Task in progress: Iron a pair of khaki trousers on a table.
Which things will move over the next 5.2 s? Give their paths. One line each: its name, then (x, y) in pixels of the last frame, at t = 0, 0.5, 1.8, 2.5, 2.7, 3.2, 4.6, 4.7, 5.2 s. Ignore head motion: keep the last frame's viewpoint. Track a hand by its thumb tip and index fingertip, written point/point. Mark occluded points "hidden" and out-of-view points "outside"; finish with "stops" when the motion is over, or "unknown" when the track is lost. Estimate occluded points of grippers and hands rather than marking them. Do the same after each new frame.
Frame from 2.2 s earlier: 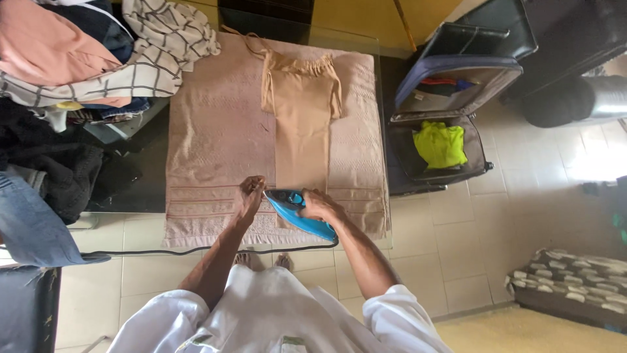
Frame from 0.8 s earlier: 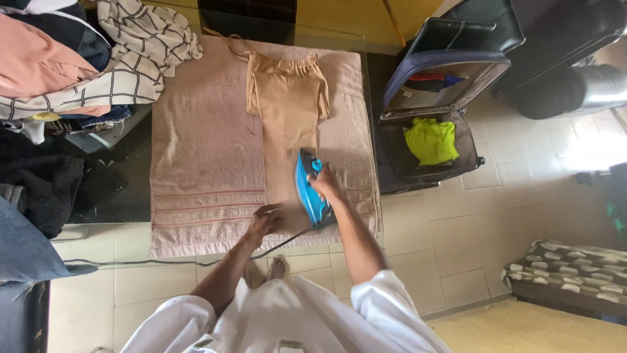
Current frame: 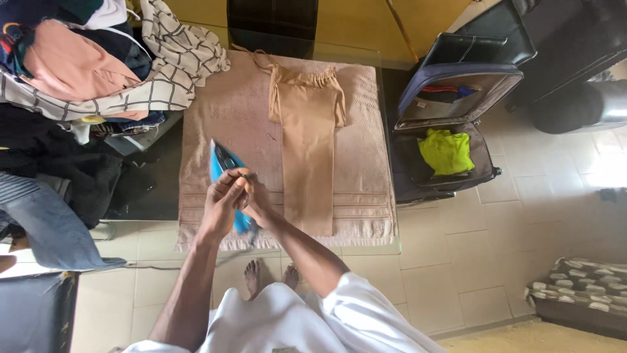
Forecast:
blue steam iron: (226, 181) (212, 187) (216, 180) stops
khaki trousers: (308, 147) (308, 147) (309, 180) (307, 178) (307, 178) (307, 170) (306, 149) (309, 147) (330, 159)
left hand: (238, 179)/(244, 173) (281, 202)/(281, 198) (295, 286)/(290, 278) (282, 314)/(274, 311) (287, 291)/(283, 281) (300, 185)/(296, 178) (292, 76)/(286, 73) (294, 76)/(288, 73) (337, 98)/(332, 87)
right hand: (232, 194)/(237, 182) (255, 201)/(266, 192) (331, 282)/(333, 284) (324, 316)/(329, 307) (320, 285)/(321, 278) (318, 184)/(319, 179) (322, 90)/(333, 85) (325, 86)/(339, 76) (342, 93)/(351, 77)

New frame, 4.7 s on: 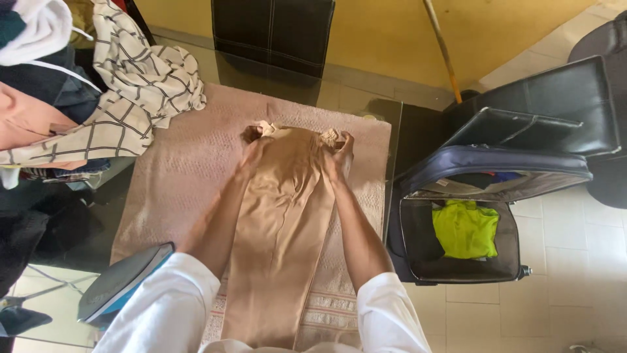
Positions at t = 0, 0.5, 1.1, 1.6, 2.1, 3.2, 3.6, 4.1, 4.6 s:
khaki trousers: (280, 230) (279, 300) outside outside outside outside outside (297, 288) (285, 237)
left hand: (275, 139)/(269, 132) (302, 221)/(299, 201) outside outside outside outside outside (265, 189)/(256, 166) (268, 124)/(255, 113)
right hand: (322, 143)/(344, 133) (316, 206)/(335, 181) outside outside outside outside outside/(379, 346) (396, 195)/(407, 186) (350, 137)/(356, 133)

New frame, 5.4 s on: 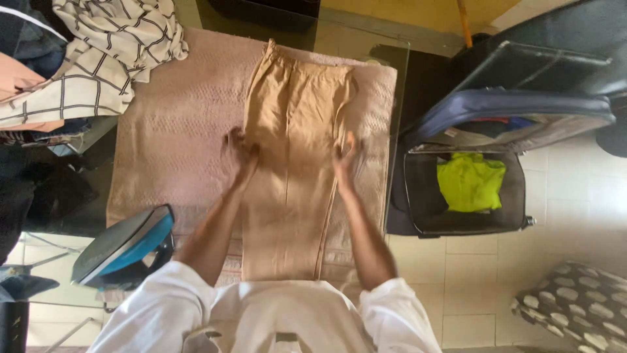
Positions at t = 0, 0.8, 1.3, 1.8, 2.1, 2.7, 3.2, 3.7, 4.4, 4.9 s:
khaki trousers: (291, 172) (300, 199) (291, 210) (290, 243) (290, 266) (293, 241) (314, 168) (312, 141) (304, 159) (310, 158)
left hand: (255, 146)/(238, 128) (270, 302)/(264, 291) (249, 308)/(241, 293) (256, 330)/(261, 330) (252, 342)/(262, 344) (279, 253)/(286, 237) (323, 22)/outside outside (286, 139)/(283, 123) (274, 224)/(262, 207)
right hand: (335, 143)/(349, 131) (320, 294)/(322, 292) (298, 310)/(305, 305) (289, 330)/(287, 319) outside/(284, 351) (331, 281)/(325, 265) (393, 21)/(387, 11) outside (335, 124)/(344, 118) (323, 236)/(336, 229)

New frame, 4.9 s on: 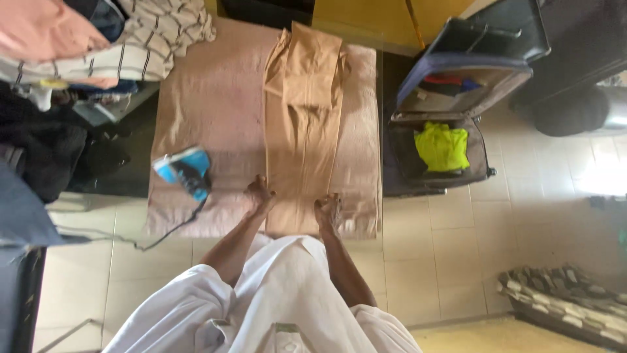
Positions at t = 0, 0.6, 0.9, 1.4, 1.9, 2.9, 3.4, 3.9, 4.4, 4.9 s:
blue steam iron: (184, 172) (184, 172) (184, 172) (184, 172) (175, 168) (276, 196) (272, 152) (264, 129) (248, 84) (244, 75)
khaki trousers: (302, 132) (302, 149) (296, 151) (291, 161) (291, 141) (293, 128) (298, 137) (294, 123) (289, 124) (290, 131)
left hand: (273, 192)/(263, 177) (269, 240)/(271, 238) (260, 238)/(257, 237) (238, 259)/(235, 248) (219, 241)/(217, 229) (271, 165)/(271, 164) (270, 103)/(274, 110) (286, 80)/(284, 78) (250, 60)/(248, 58) (252, 55)/(253, 55)
right hand: (317, 201)/(328, 194) (319, 234)/(321, 234) (309, 237)/(312, 236) (297, 254)/(303, 249) (185, 186)/(204, 166) (281, 176)/(298, 176) (271, 143)/(281, 146) (261, 114)/(275, 114) (250, 78)/(262, 82) (245, 73)/(253, 80)

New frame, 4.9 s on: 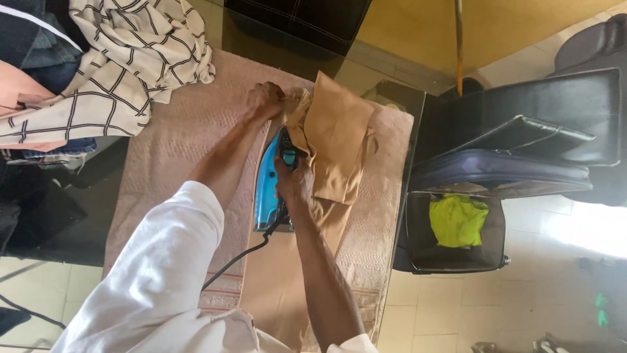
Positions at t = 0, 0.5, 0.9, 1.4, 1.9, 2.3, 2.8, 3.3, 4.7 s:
blue steam iron: (276, 181) (281, 146) (281, 173) (276, 265) (305, 303) (324, 249) (330, 259) (343, 228) (350, 230)
khaki trousers: (313, 201) (309, 209) (309, 209) (309, 209) (317, 219) (315, 213) (320, 209) (325, 219) (316, 232)
left hand: (280, 98)/(282, 96) (251, 112)/(250, 110) (217, 155)/(232, 156) (268, 210)/(268, 206) (289, 243)/(289, 240) (311, 222)/(307, 212) (368, 192)/(370, 183) (345, 194)/(341, 187) (289, 260)/(289, 248)
right hand: (275, 157)/(283, 160) (278, 114)/(297, 111) (276, 148)/(292, 145) (271, 256)/(285, 243) (312, 290)/(336, 284) (334, 238)/(355, 233) (340, 249)/(356, 235) (359, 216)/(367, 210) (361, 212)/(363, 213)

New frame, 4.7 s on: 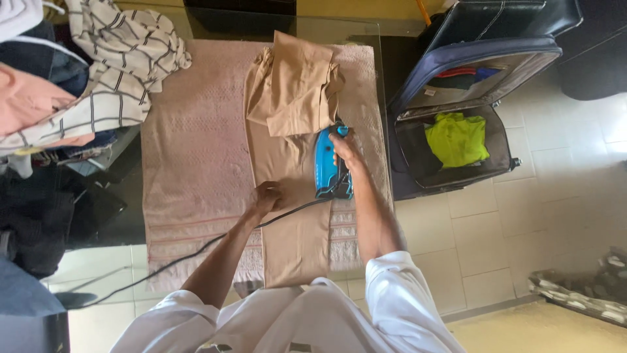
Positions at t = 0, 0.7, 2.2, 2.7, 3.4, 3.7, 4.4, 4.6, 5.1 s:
blue steam iron: (333, 163) (299, 259) (315, 268) (240, 263) (188, 234) stops
khaki trousers: (292, 159) (288, 167) (286, 172) (286, 172) (286, 172) (296, 165) (296, 191) (293, 196) (299, 152)
left hand: (279, 192)/(278, 185) (278, 267)/(277, 261) (251, 263)/(255, 261) (218, 264)/(223, 260) (250, 316)/(254, 309) (280, 297)/(273, 276) (289, 313)/(281, 304) (283, 325)/(273, 311) (287, 210)/(283, 210)
right hand: (329, 134)/(334, 137) (293, 239)/(298, 228) (316, 245)/(325, 247) (237, 245)/(245, 231) (194, 257)/(213, 235) (295, 284)/(301, 285) (310, 314)/(311, 308) (306, 324)/(309, 323) (321, 241)/(306, 229)

